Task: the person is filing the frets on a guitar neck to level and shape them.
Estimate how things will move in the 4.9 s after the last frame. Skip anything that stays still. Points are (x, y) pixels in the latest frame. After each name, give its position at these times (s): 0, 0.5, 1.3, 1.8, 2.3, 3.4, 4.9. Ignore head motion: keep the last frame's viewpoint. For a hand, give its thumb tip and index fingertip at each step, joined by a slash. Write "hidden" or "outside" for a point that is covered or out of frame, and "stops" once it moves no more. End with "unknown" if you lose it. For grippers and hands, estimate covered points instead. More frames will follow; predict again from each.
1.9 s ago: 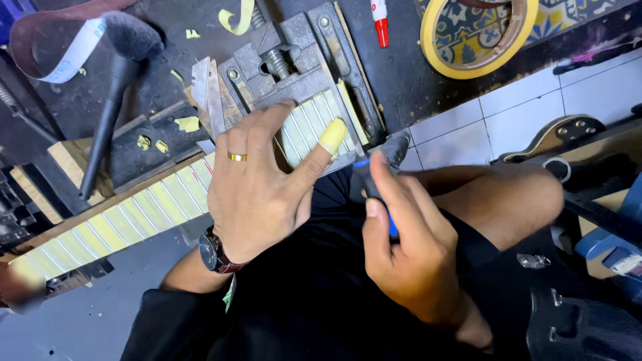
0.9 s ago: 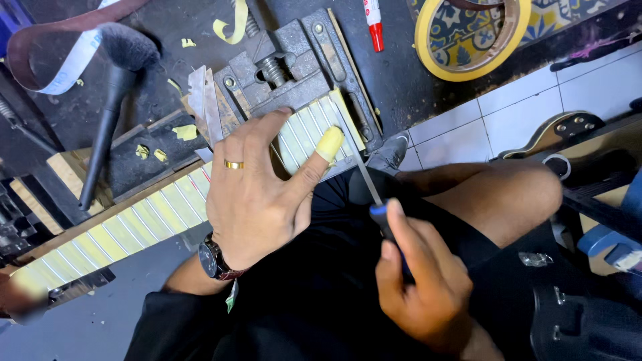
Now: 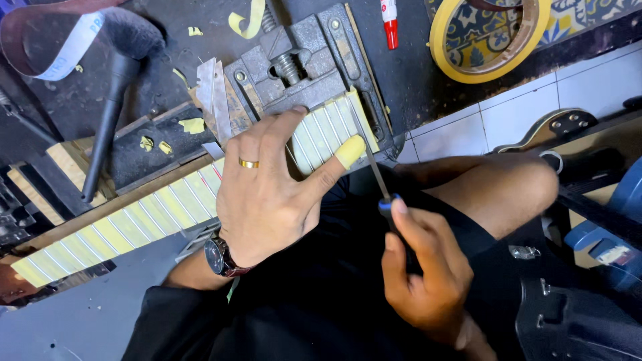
metal file with black and blue handle: (381, 183) (384, 189) (379, 182) (373, 173) (390, 206) (368, 153) (394, 213)
left hand: (311, 159)/(353, 138) (313, 160)/(352, 138) (309, 156)/(354, 146) (307, 155)/(352, 143) (323, 156)/(352, 145) (315, 157)/(357, 151) (315, 153)/(352, 146)
right hand: (393, 236)/(398, 207) (393, 237)/(394, 208) (392, 229)/(393, 200) (382, 222)/(383, 189) (402, 251)/(409, 226) (382, 201)/(380, 170) (408, 257)/(412, 227)

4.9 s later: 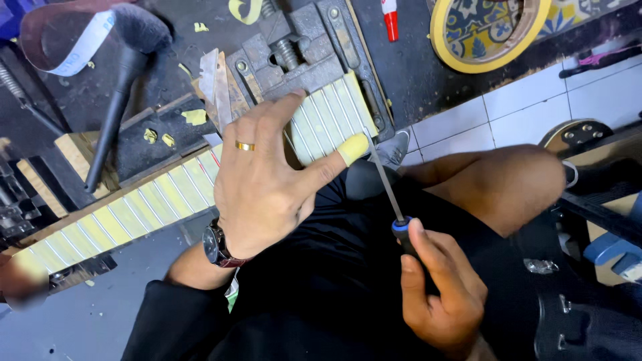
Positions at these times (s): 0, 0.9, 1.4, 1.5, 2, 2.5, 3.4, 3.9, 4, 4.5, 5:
metal file with black and blue handle: (394, 204) (427, 154) (413, 188) (404, 187) (378, 165) (396, 185) (368, 122) (369, 133) (397, 131) (380, 193) (391, 205)
left hand: (313, 141)/(350, 130) (325, 141)/(332, 113) (313, 152)/(348, 159) (317, 154)/(354, 155) (318, 140)/(357, 134) (320, 137)/(360, 138) (307, 143)/(351, 122) (315, 140)/(340, 127) (324, 144)/(335, 133) (333, 145)/(343, 139) (315, 137)/(356, 130)
right hand: (409, 250)/(413, 217) (438, 219)/(446, 177) (431, 242)/(436, 204) (423, 244)/(429, 208) (394, 217)/(396, 188) (421, 239)/(426, 199) (390, 186)/(390, 145) (390, 194)/(390, 153) (403, 195)/(407, 160) (389, 244)/(396, 217) (403, 241)/(395, 227)

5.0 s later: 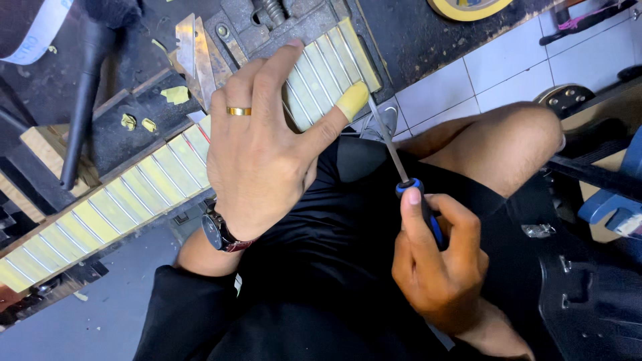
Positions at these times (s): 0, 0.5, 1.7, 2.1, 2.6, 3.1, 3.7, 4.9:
metal file with black and blue handle: (399, 166) (399, 163) (397, 153) (385, 135) (412, 124) (397, 164) (370, 101) (425, 105)
left hand: (313, 98)/(358, 83) (297, 101)/(355, 77) (293, 113)/(351, 82) (308, 105)/(346, 79) (315, 104)/(341, 85) (289, 111)/(350, 83) (300, 114)/(354, 82) (299, 105)/(348, 89)
right hand: (415, 204)/(407, 188) (415, 210)/(418, 177) (414, 203)/(417, 174) (403, 186)/(398, 146) (428, 183)/(435, 147) (420, 199)/(401, 185) (399, 162)/(380, 135) (434, 164)/(445, 131)

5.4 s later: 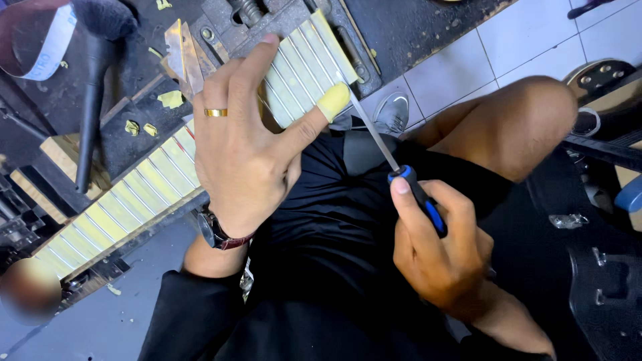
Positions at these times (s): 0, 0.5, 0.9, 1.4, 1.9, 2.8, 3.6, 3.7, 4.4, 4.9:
metal file with black and blue handle: (388, 156) (386, 159) (394, 107) (396, 159) (379, 135) (365, 112) (382, 145) (352, 90) (396, 107) (391, 158)
left hand: (284, 101)/(332, 88) (309, 106)/(331, 77) (290, 102)/(329, 84) (307, 101)/(337, 79) (323, 106)/(327, 76) (320, 104)/(332, 76) (311, 104)/(326, 76) (311, 106)/(329, 75) (308, 104)/(331, 89) (317, 101)/(335, 81)
right hand: (415, 190)/(396, 181) (403, 189)/(391, 178) (415, 169)/(417, 124) (424, 196)/(417, 162) (401, 182)/(395, 145) (390, 167)/(384, 126) (405, 187)/(401, 150) (382, 152)/(369, 108) (419, 165)/(419, 120) (415, 202)/(414, 165)

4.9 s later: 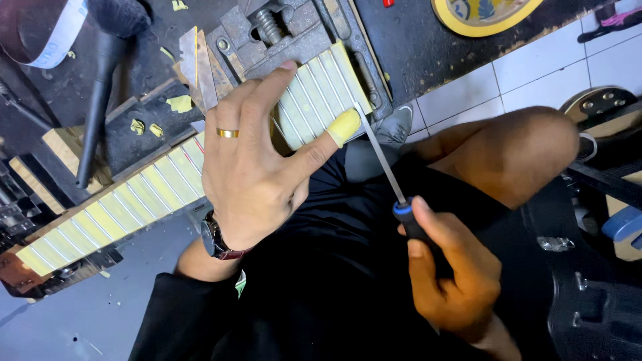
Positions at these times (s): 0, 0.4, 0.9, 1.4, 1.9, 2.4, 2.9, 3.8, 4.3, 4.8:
metal file with black and blue handle: (394, 187) (393, 185) (388, 159) (368, 131) (374, 140) (374, 136) (380, 148) (390, 166) (376, 144) (405, 136)
left hand: (326, 125)/(347, 110) (329, 131)/(340, 109) (321, 129)/(344, 120) (320, 127)/(348, 111) (297, 123)/(346, 106) (314, 127)/(336, 108) (309, 126)/(332, 102) (315, 127)/(347, 115) (314, 125)/(348, 110) (324, 131)/(342, 112)
right hand: (413, 232)/(415, 196) (410, 232)/(409, 189) (418, 212)/(417, 168) (391, 192)/(384, 150) (401, 198)/(395, 155) (398, 196)/(392, 144) (407, 205)/(403, 154) (415, 220)/(414, 180) (397, 196)/(391, 157) (421, 198)/(421, 152)

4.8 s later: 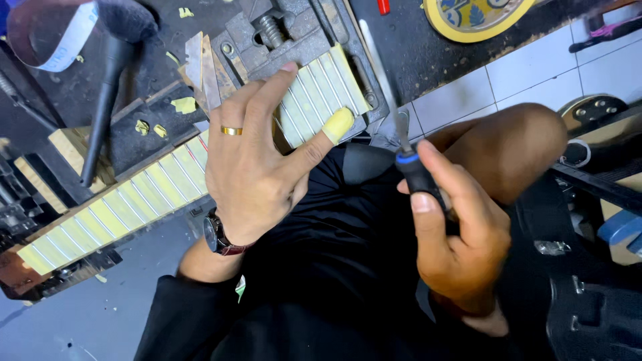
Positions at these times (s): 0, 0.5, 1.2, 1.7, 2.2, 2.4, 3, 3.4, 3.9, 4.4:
metal file with black and blue handle: (399, 133) (391, 174) (407, 156) (386, 171) (385, 162) (355, 96) (379, 129) (368, 140) (356, 155) (359, 181)
left hand: (322, 130)/(339, 111) (335, 128)/(336, 105) (317, 119)/(357, 113) (336, 119)/(333, 92) (326, 108)/(323, 84) (308, 110)/(330, 91) (311, 126)/(327, 105) (309, 128)/(323, 115) (316, 128)/(319, 107) (321, 128)/(309, 118)
right hand: (415, 193)/(415, 149) (411, 226)/(410, 186) (430, 213)/(431, 169) (404, 220)/(404, 179) (404, 206)/(403, 160) (385, 152)/(373, 96) (399, 188)/(404, 139) (384, 200)/(395, 149) (371, 211)/(379, 167) (370, 238)/(380, 192)

